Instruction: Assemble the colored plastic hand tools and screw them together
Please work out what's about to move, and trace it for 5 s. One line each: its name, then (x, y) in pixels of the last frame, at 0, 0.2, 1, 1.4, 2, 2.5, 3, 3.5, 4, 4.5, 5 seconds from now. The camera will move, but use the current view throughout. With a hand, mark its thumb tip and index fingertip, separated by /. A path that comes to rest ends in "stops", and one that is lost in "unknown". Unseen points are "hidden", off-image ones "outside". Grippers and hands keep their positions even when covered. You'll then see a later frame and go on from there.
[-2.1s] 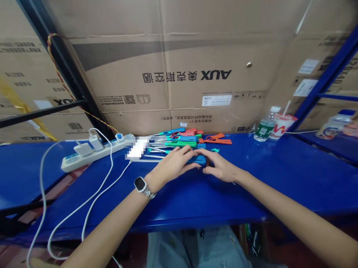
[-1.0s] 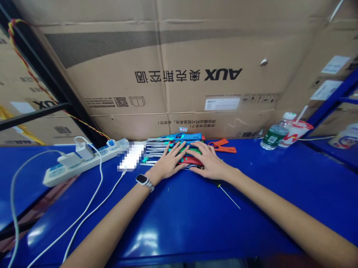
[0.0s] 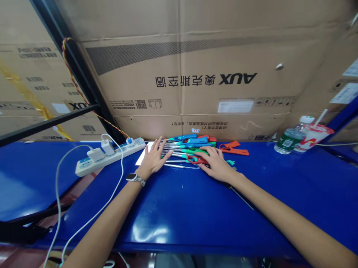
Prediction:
left hand: (173, 151)/(167, 140) (185, 159)/(180, 146) (178, 156)/(173, 144) (183, 154)/(179, 144) (188, 147)/(183, 140) (173, 150)/(167, 140) (174, 150)/(169, 141) (176, 152)/(171, 142) (194, 168)/(189, 153) (195, 170)/(193, 156) (211, 162)/(210, 160)
right hand: (200, 163)/(194, 155) (200, 164)/(196, 157) (204, 160)/(202, 158) (205, 161)/(205, 158) (202, 162)/(202, 158) (202, 162)/(201, 159) (201, 162)/(201, 158) (204, 160)/(200, 157) (205, 161)/(195, 156) (214, 164)/(207, 161) (237, 162)/(231, 156)

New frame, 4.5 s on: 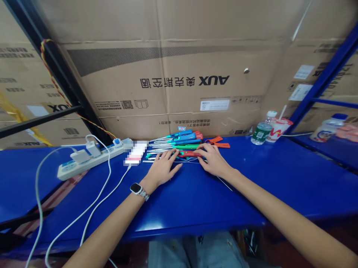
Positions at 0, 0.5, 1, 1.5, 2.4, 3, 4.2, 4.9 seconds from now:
orange plastic handle shell half: (222, 145) (222, 145) (215, 143) (220, 138) (186, 182) stops
orange plastic handle shell half: (215, 140) (215, 140) (213, 138) (224, 137) (189, 162) (176, 172) (187, 173) (187, 173)
metal lighter tube with wired igniter: (149, 162) (149, 162) (149, 162) (149, 162) (149, 162) (149, 162) (173, 163) (179, 158)
left hand: (182, 164)/(180, 151) (195, 154)/(195, 154) (209, 141)/(210, 138) (216, 141)/(216, 136) (165, 179)/(171, 174) (162, 169)/(164, 169) (184, 160)/(185, 161) (182, 158)/(182, 161)
right hand: (199, 157)/(192, 154) (219, 154)/(214, 149) (218, 148)/(211, 139) (223, 143)/(221, 144) (186, 164)/(190, 164) (181, 169)/(177, 166) (187, 162)/(185, 161) (199, 164)/(198, 158)

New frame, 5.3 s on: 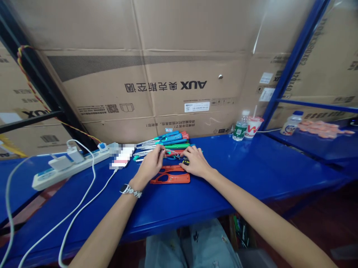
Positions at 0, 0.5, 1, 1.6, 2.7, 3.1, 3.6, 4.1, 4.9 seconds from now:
left hand: (165, 151)/(165, 154) (166, 151)/(166, 155) (167, 154)/(167, 157) (173, 164)/(172, 162) (173, 162)/(173, 163) (172, 164)/(174, 161) stops
right hand: (180, 164)/(181, 158) (174, 158)/(175, 156) (176, 155)/(175, 155) (179, 157)/(180, 161) (176, 157)/(184, 165) (177, 155)/(183, 163) (179, 156)/(186, 163) (177, 160)/(185, 164) (175, 163)/(179, 166)

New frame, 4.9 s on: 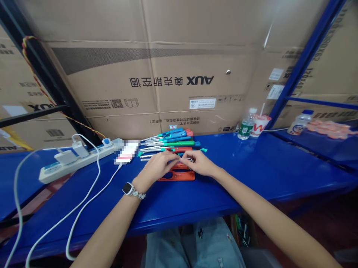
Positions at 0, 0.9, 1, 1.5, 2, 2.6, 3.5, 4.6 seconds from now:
orange plastic handle shell half: (179, 167) (175, 167) (174, 167) (172, 166) (172, 166) (172, 166) (171, 164) (170, 167)
metal lighter tube with wired igniter: (173, 159) (155, 167) (154, 169) (152, 174) (154, 168) (153, 157) (154, 165) (153, 169)
left hand: (178, 161)/(180, 160) (163, 167)/(164, 169) (161, 169)/(163, 171) (160, 174)/(162, 176) (160, 165)/(163, 167) (161, 155)/(163, 157) (160, 163)/(163, 165) (162, 167)/(164, 163)
right hand: (179, 160)/(184, 163) (182, 171)/(178, 165) (182, 173)/(178, 168) (177, 178)/(175, 178) (184, 171)/(180, 167) (183, 156)/(184, 156) (178, 168)/(173, 167) (173, 167)/(174, 167)

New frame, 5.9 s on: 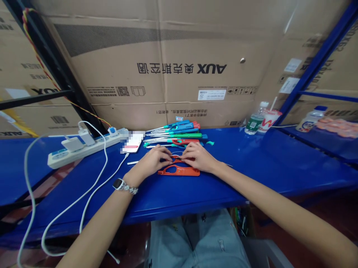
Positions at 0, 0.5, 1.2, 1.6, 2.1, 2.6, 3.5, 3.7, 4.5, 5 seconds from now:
metal lighter tube with wired igniter: (159, 159) (141, 160) (140, 159) (141, 160) (141, 158) (141, 159) (141, 158) (140, 159) stops
left hand: (172, 161)/(173, 163) (174, 161)/(173, 163) (177, 161)/(179, 162) (178, 161)/(177, 164) (178, 161)/(177, 164) (177, 162)/(178, 162) (177, 159)/(183, 155) (178, 161)/(179, 153) (177, 161)/(179, 156) (176, 162)/(179, 156)
right hand: (182, 160)/(179, 160) (182, 163)/(177, 163) (182, 162)/(181, 163) (187, 154)/(187, 153) (182, 151)/(181, 153) (188, 152)/(182, 150) (186, 154)/(181, 153) (184, 156)/(182, 152) (184, 157)/(180, 155) (184, 156)/(179, 156)

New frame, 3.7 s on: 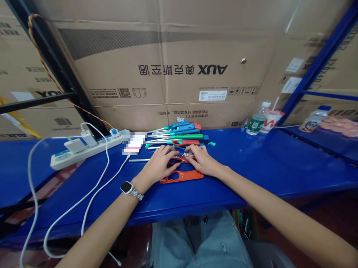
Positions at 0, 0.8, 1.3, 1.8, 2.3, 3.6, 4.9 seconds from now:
left hand: (179, 162)/(181, 154) (178, 162)/(181, 157) (178, 163)/(181, 157) (178, 162)/(180, 157) (178, 162)/(184, 156) (178, 160)/(177, 152) (171, 159)/(173, 161)
right hand: (185, 157)/(184, 154) (185, 158)/(182, 156) (185, 157)/(181, 157) (183, 164)/(178, 155) (184, 160)/(181, 149) (179, 164)/(178, 153) (180, 157)/(179, 160)

